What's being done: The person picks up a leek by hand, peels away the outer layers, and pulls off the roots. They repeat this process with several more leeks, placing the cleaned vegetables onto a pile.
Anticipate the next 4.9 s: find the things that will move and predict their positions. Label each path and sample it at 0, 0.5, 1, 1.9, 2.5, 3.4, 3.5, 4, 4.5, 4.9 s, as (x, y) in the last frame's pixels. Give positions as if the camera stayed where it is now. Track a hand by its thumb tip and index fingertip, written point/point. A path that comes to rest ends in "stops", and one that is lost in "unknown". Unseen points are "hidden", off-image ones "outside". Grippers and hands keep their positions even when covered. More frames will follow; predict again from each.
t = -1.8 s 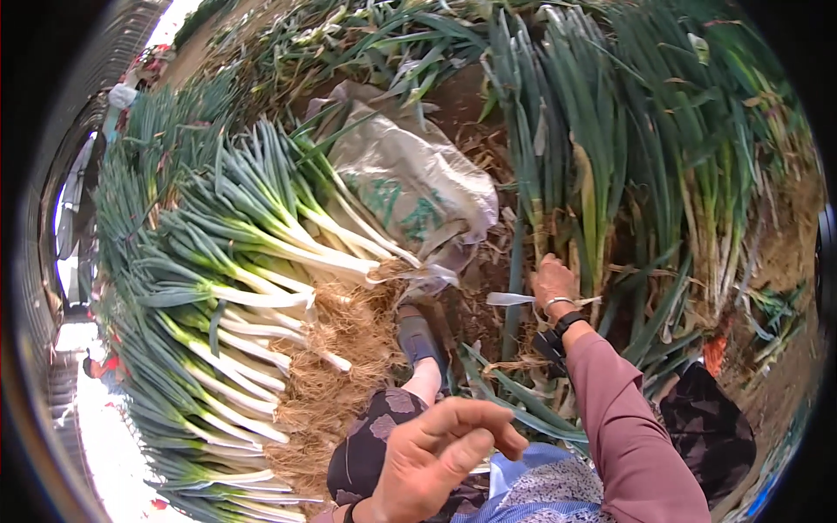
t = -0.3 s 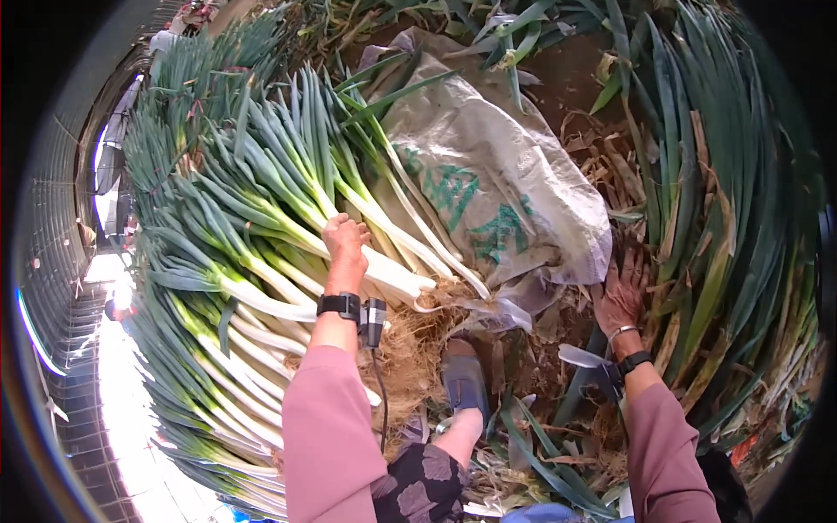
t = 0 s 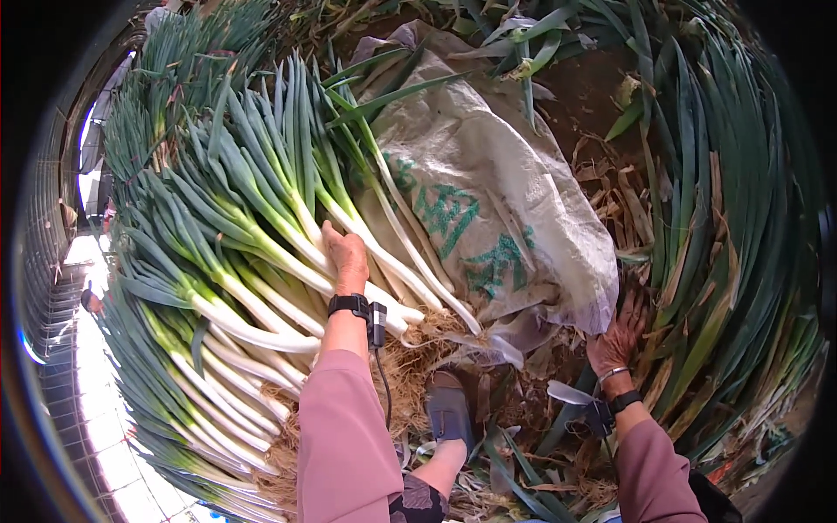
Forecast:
peeled white leek: (318, 235) (306, 229) (342, 256) hidden hidden hidden hidden hidden hidden hidden
thick leek with broad leaves: (672, 268) (672, 268) (672, 268) (748, 366) hidden hidden hidden hidden hidden hidden
left hand: (346, 237)/(326, 220) (330, 229)/(320, 220) (510, 496)/(522, 462) outside unknown
right hand: (594, 329)/(617, 293) (590, 328)/(608, 291) (571, 313)/(593, 281) (698, 448)/(689, 437) unknown

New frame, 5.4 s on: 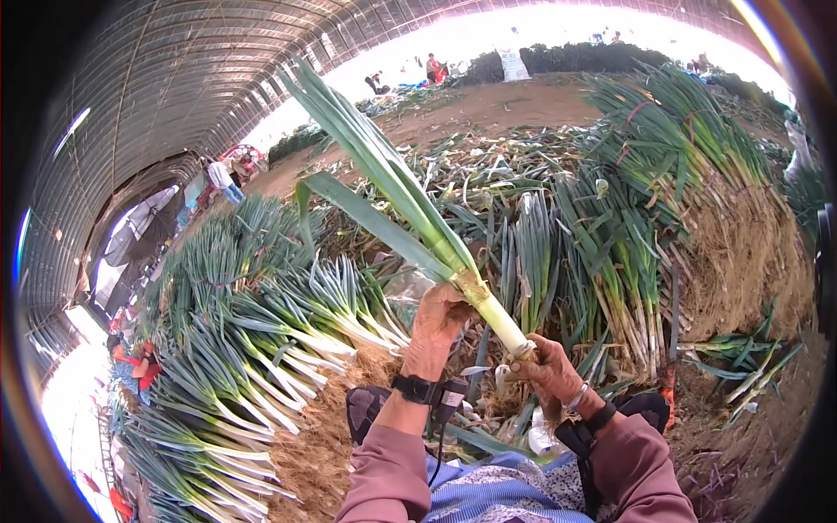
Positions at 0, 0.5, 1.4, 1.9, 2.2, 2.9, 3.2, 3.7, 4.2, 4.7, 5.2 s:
thick leek with broad leaves: (460, 271) (450, 272) (468, 272) (471, 265) (470, 264) (469, 274) (450, 271) (438, 271) (382, 293) (382, 308) (398, 309)
left hand: (459, 294)/(467, 279) (494, 315)/(494, 310) (511, 322)/(505, 322) (475, 275)/(476, 266) (447, 243)/(465, 250) (482, 267)/(482, 270) (465, 253)/(461, 261) (448, 250)/(447, 262) (375, 266)/(379, 279) (370, 292)/(390, 294) (385, 286)/(405, 290)
right hand: (512, 369)/(512, 354) (510, 362)/(516, 348) (511, 356)/(517, 341) (513, 359)/(508, 349) (509, 362)/(507, 350) (528, 346)/(540, 333) (511, 350)/(526, 343) (488, 353)/(491, 326) (555, 393)/(553, 386) (450, 325)/(440, 327) (491, 398)/(484, 397)

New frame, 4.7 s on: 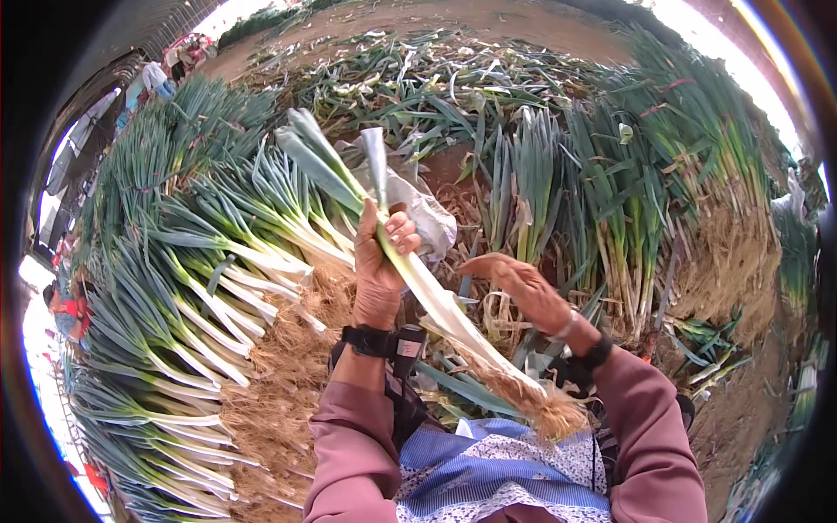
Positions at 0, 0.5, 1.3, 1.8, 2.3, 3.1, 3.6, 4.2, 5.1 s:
thick leek with broad leaves: (379, 229) (399, 229) (366, 220) (379, 223) (345, 223) (363, 138) (341, 289) (271, 379) (276, 397)
left hand: (362, 202)/(395, 209) (378, 193)/(408, 201) (345, 184)/(354, 201) (377, 195)/(382, 209) (357, 202)/(355, 209) (391, 162)/(347, 127) (332, 283)/(310, 232) (286, 365)/(268, 326) (297, 411)/(266, 379)
right hand: (495, 272)/(471, 269) (520, 365)/(504, 359) (617, 430)/(607, 425) (520, 350)/(537, 315) (602, 463)/(599, 480) (627, 261)/(629, 233) (676, 114)/(649, 129) (555, 103)/(532, 106) (577, 131)/(540, 133)

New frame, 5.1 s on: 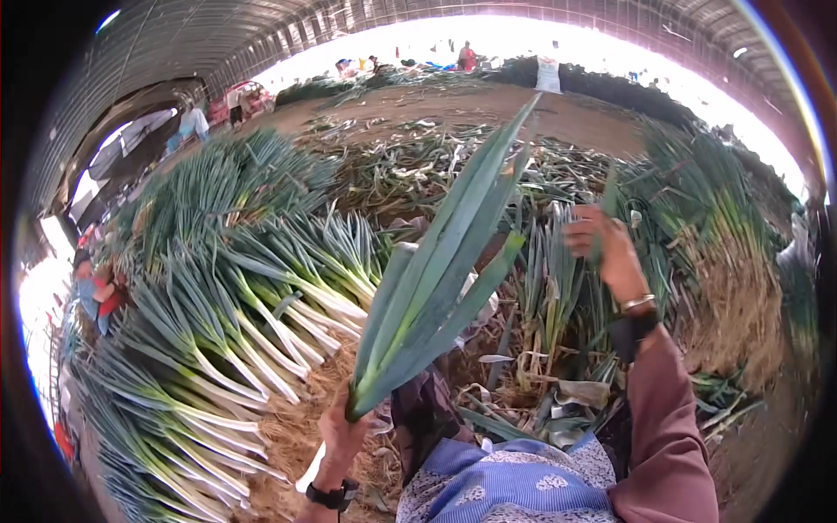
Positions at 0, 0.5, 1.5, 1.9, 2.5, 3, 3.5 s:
thick leek with broad leaves: (369, 386) (374, 420) (156, 413) (152, 439) hidden hidden hidden
left hand: (375, 409)/(354, 376) (375, 439)/(356, 404) (176, 421)/(150, 415) (262, 323)/(244, 316) (517, 272)/(516, 270) (529, 295)/(530, 297) (535, 299)/(539, 302)
right hand: (606, 213)/(585, 216) (518, 238)/(520, 243) (645, 239)/(647, 235) (594, 318)/(597, 308) (556, 389)/(559, 385) (559, 358)/(567, 357) (558, 368)/(563, 367)

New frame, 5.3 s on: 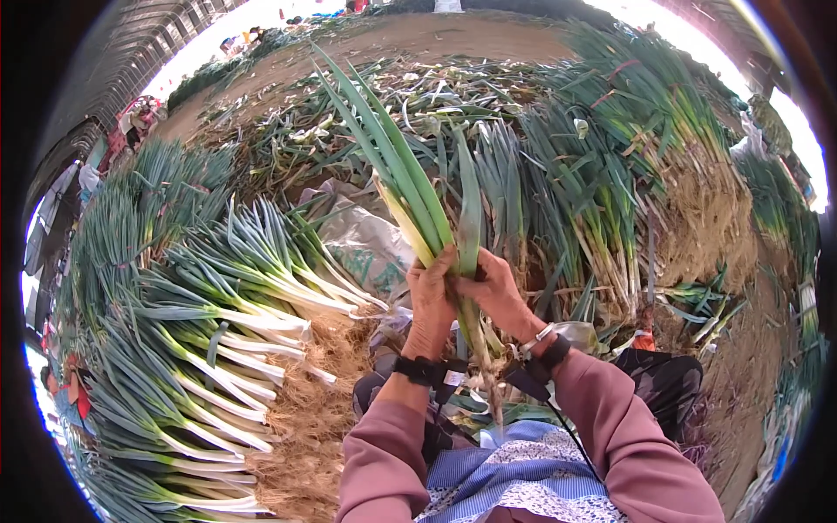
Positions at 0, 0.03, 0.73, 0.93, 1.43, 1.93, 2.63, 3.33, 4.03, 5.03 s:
thin leek: (442, 255) (444, 257) (434, 257) (457, 256) (442, 266) (440, 273) (427, 266) (373, 275) (436, 281) hidden
left hand: (449, 247)/(447, 240) (451, 250)/(449, 242) (428, 235)/(438, 228) (431, 235)/(430, 233) (416, 243)/(427, 239) (407, 237)/(411, 235) (409, 240)/(404, 241) (341, 246)/(329, 247) (414, 255)/(403, 249) (429, 269)/(423, 264)
right hand: (455, 280)/(451, 257) (457, 283)/(454, 261) (474, 318)/(470, 307) (479, 299)/(486, 284) (464, 297)/(460, 291) (472, 293)/(463, 300) (458, 305)/(465, 289) (559, 372)/(561, 369) (474, 315)/(477, 297) (497, 151)/(499, 138)

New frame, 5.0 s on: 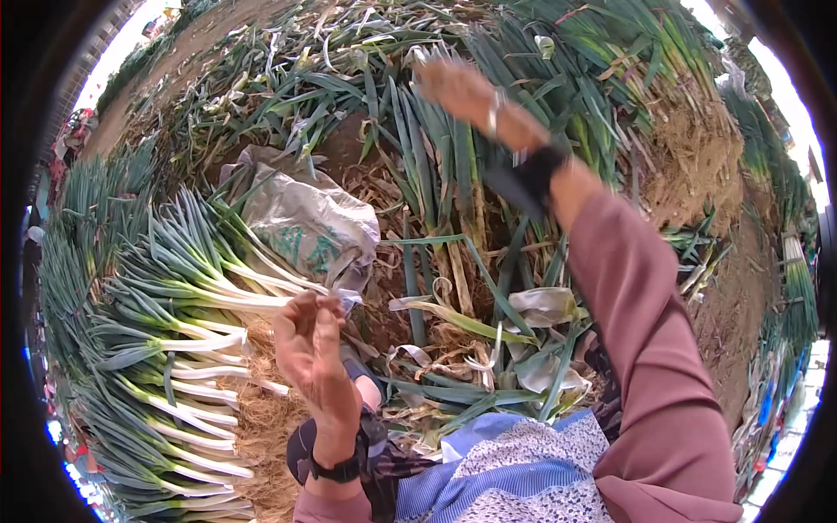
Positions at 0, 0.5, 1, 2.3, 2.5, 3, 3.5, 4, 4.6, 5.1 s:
leek with yellowed outer sheath: (451, 222) (434, 236) (434, 227) (444, 244) (387, 293) (322, 405) (316, 340) (307, 338) (321, 283) (220, 368)
left hand: (316, 316)/(310, 303) (369, 335)/(363, 330) (369, 354)/(368, 345) (407, 262)/(412, 260) (397, 249)/(403, 234) (401, 274)/(382, 246) (345, 258)/(330, 235) (359, 307)/(363, 281) (436, 299)/(429, 282) (296, 294)/(305, 276)
right hand: (411, 90)/(412, 72) (431, 303)/(428, 289) (436, 301)/(439, 289) (521, 354)/(518, 356) (511, 379)/(505, 365) (433, 218)/(422, 195) (457, 343)/(466, 309) (451, 359)/(454, 352) (455, 341)/(461, 321) (449, 329)/(460, 300)

